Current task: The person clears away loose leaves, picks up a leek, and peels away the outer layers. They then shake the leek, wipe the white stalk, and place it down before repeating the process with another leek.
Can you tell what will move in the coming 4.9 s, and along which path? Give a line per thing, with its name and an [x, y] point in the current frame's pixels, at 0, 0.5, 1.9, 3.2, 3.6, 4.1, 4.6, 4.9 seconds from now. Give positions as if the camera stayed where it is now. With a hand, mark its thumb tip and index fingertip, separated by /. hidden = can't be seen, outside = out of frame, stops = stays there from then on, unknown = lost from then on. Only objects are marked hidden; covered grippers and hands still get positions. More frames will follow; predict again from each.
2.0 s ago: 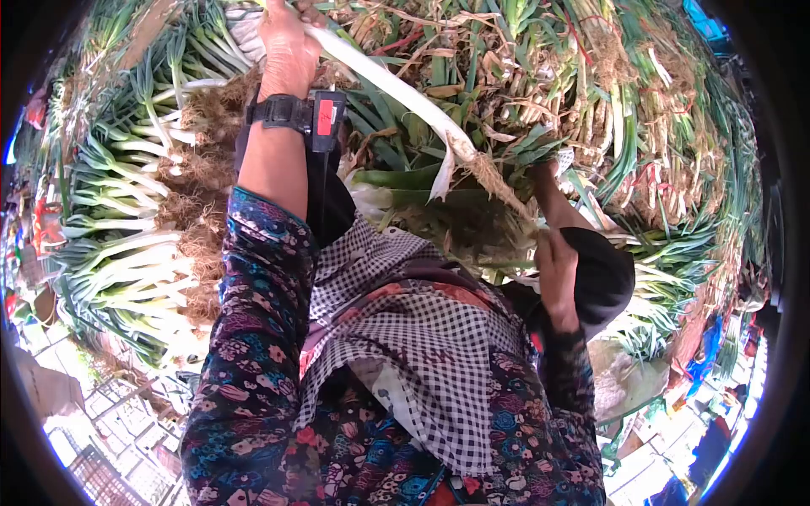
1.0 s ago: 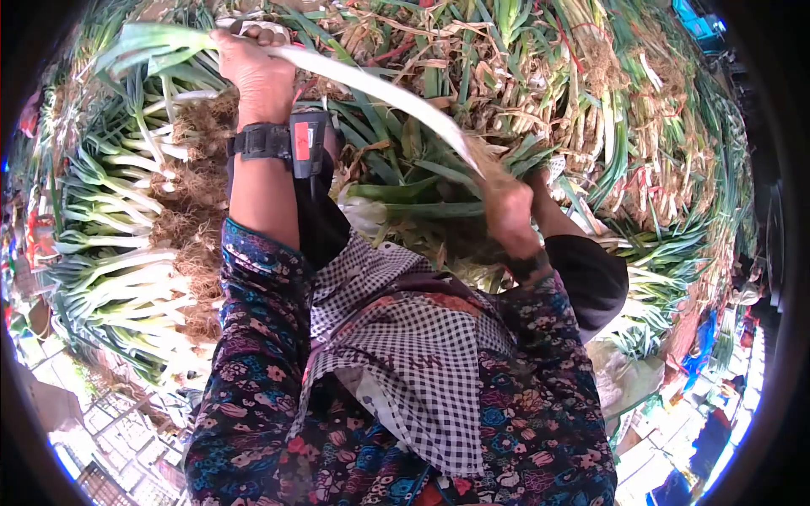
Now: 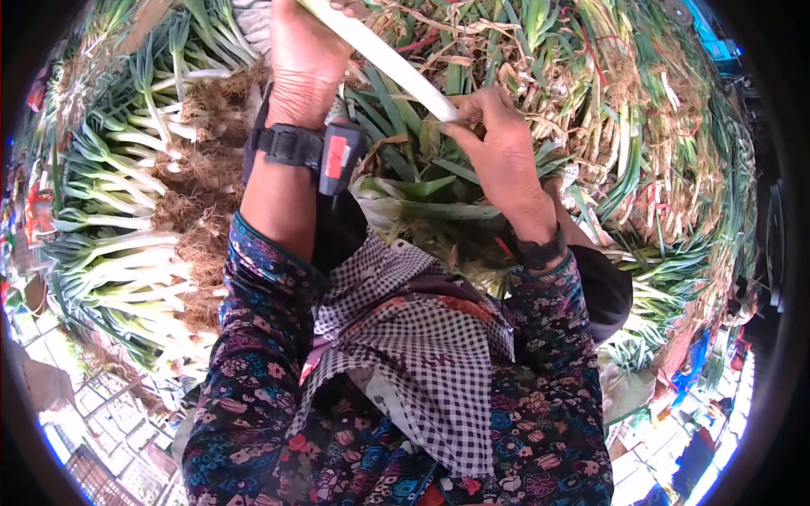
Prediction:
leek with long white stalk: [370, 46] [382, 60] [381, 68] [364, 81] [369, 88] [378, 96] [518, 165] [540, 181]
left hand: outside outside outside/[298, 3] outside [224, 1]/outside [203, 18]/[309, 3] outside/[537, 48] outside/[574, 72]
right hand: [451, 129]/[470, 111] [452, 187]/[451, 180] [483, 166]/[496, 153] [477, 167]/[486, 160] [486, 196]/[492, 190] [538, 222]/[538, 212] [534, 216]/[537, 196] [629, 218]/[616, 219]

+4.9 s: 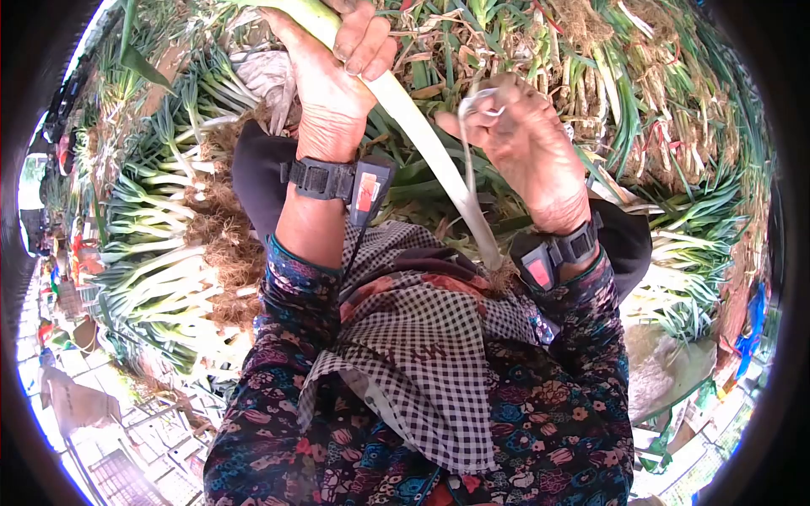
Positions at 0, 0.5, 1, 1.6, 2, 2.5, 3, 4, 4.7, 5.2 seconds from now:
leek with long white stalk: [386, 91] [338, 83] [305, 89] [299, 99] [313, 100] [305, 86] [209, 106] hidden hidden hidden
leek with green leaves: hidden hidden hidden hidden hidden hidden hidden [477, 0] [476, 17] [472, 52]
left hand: [260, 10]/[345, 6] [191, 15]/outside [149, 68]/[211, 35] [160, 84]/[220, 55] [167, 77]/[224, 54] [203, 70]/[254, 48] [142, 95]/[156, 92] [373, 44]/[387, 59] [378, 49]/[392, 63] [466, 53]/[476, 65]
right hand: [508, 87]/[496, 94] [492, 229]/[493, 203] [472, 195]/[480, 175] [469, 181]/[468, 173] [518, 190]/[510, 211] [451, 174]/[455, 153] [477, 215]/[472, 190] [496, 24]/[495, 24] [469, 88]/[468, 89] [489, 188]/[498, 171]

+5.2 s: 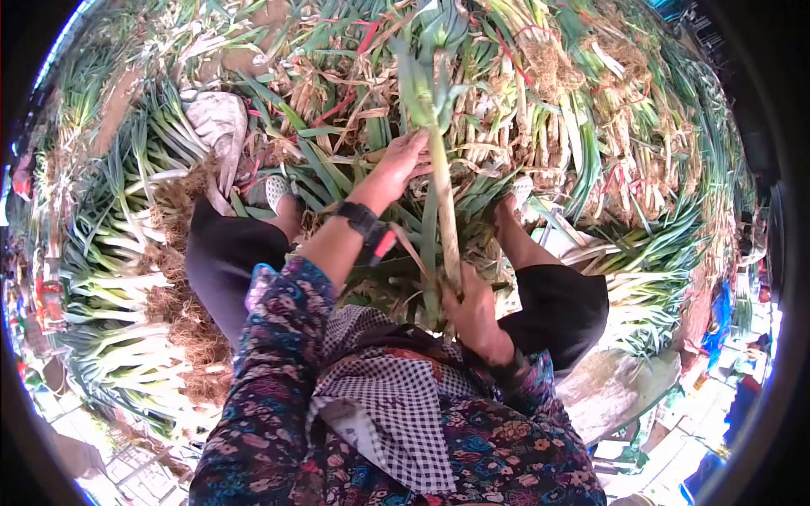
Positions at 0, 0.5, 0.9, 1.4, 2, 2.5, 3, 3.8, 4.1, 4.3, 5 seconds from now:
leek with green leaves: [435, 139] [474, 176] [454, 179] [435, 156] [415, 135] [448, 165] [454, 140] [420, 148] [427, 207] [411, 186] [412, 127]
left hand: [427, 128]/[436, 137] [472, 165]/[474, 135] [461, 173]/[463, 151] [436, 137]/[438, 118] [392, 102]/[408, 88] [443, 145]/[420, 112] [444, 158]/[442, 158] [401, 162]/[437, 130] [429, 188]/[451, 142] [440, 163]/[441, 144] [429, 134]/[429, 119]
right hand: [447, 285]/[456, 265] [481, 192]/[459, 184] [462, 191]/[453, 179] [448, 169]/[440, 148] [430, 276]/[420, 260] [445, 291]/[449, 286] [460, 261]/[469, 259] [434, 280]/[439, 266] [439, 334]/[431, 324] [418, 333]/[413, 321] [426, 272]/[438, 255]

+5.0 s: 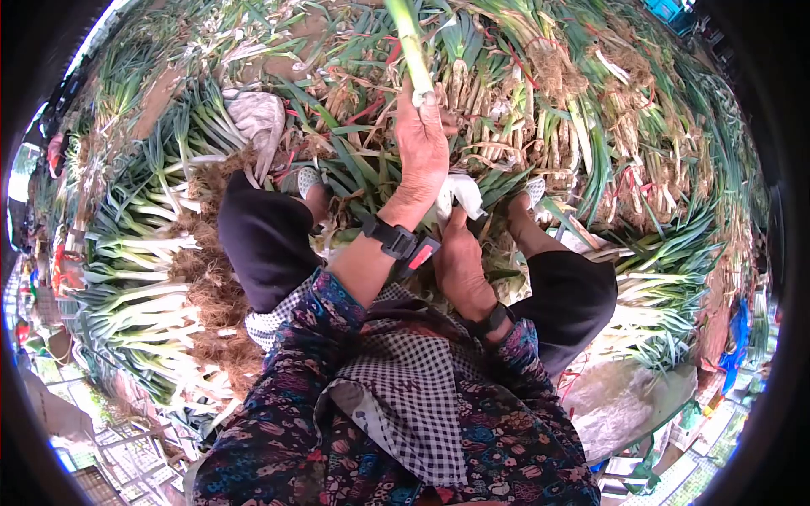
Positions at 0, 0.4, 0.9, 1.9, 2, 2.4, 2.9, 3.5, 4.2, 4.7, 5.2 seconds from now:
leek with green leaves: [423, 95] [421, 92] [374, 73] [340, 109] [339, 109] [308, 115] [329, 116] [342, 128] [318, 125] [277, 95] [123, 246]
left hand: [433, 93]/[435, 89] [416, 135]/[424, 177] [360, 126]/[365, 101] [310, 77]/[352, 74] [308, 68]/[348, 68] [237, 70]/[279, 54] [273, 67]/[305, 60] [332, 68]/[347, 64] [277, 69]/[287, 69] [282, 85]/[290, 88] [112, 252]/[104, 237]
right hand: [437, 233]/[449, 217] [441, 221]/[454, 203] [448, 211]/[461, 189] [374, 181]/[385, 165] [386, 138]/[373, 141] [400, 208]/[399, 194] [395, 177]/[408, 160] [355, 169]/[368, 172] [486, 308]/[488, 306] [335, 168]/[345, 164] [414, 230]/[420, 228]

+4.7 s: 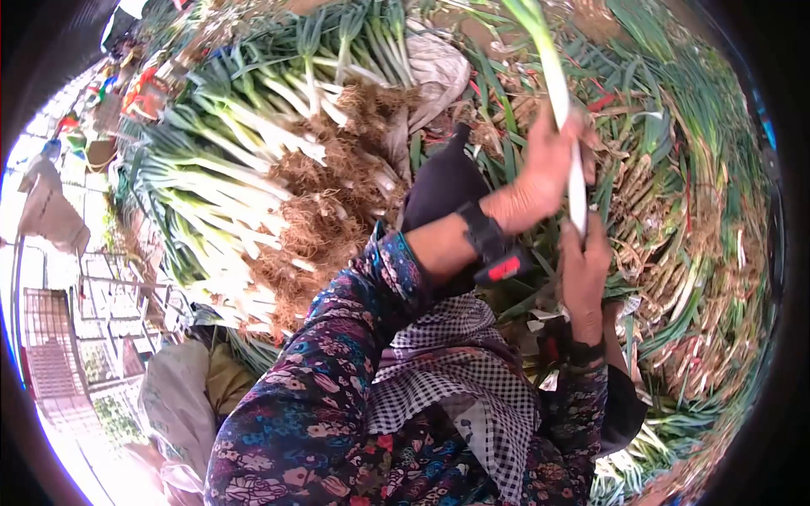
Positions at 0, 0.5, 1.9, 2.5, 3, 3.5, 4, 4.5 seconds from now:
leek with green leaves: [561, 108] [229, 108] hidden hidden hidden hidden hidden hidden
thick leek with fanned leaves: hidden hidden [687, 246] [649, 270] [673, 258] [652, 257] [638, 250] [625, 240]
left hand: [581, 110]/[577, 113] [214, 108]/[213, 88] [614, 212]/[610, 219] [662, 290]/[674, 269] [633, 352]/[634, 347] [658, 264]/[659, 225] [650, 247]/[647, 219] [636, 234]/[627, 217]
right hand: [564, 223]/[572, 225] [550, 294]/[553, 294] [651, 294]/[644, 298] [574, 406]/[593, 397] [608, 365]/[607, 359] [573, 358]/[581, 345] [579, 349]/[601, 338] [579, 347]/[606, 334]

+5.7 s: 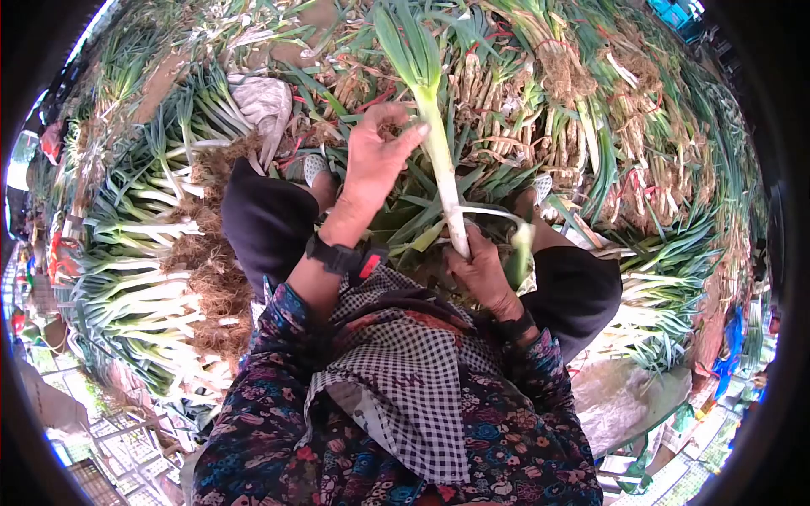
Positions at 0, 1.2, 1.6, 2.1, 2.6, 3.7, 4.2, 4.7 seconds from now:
thick leek with fanned leaves: [435, 133] [427, 102] [450, 109] [433, 107] [409, 129] [316, 101] [157, 174] hidden
left hand: [430, 134]/[425, 123] [408, 150]/[411, 148] [447, 144]/[471, 131] [382, 79]/[418, 80] [388, 68]/[428, 83] [278, 69]/[296, 63] [138, 173]/[135, 173] [150, 120]/[151, 102]
right hand: [444, 253]/[446, 234] [456, 231]/[468, 211] [484, 250]/[470, 267] [445, 259]/[437, 250] [444, 145]/[427, 139] [370, 166]/[377, 168] [406, 235]/[406, 230] [433, 221]/[438, 223]

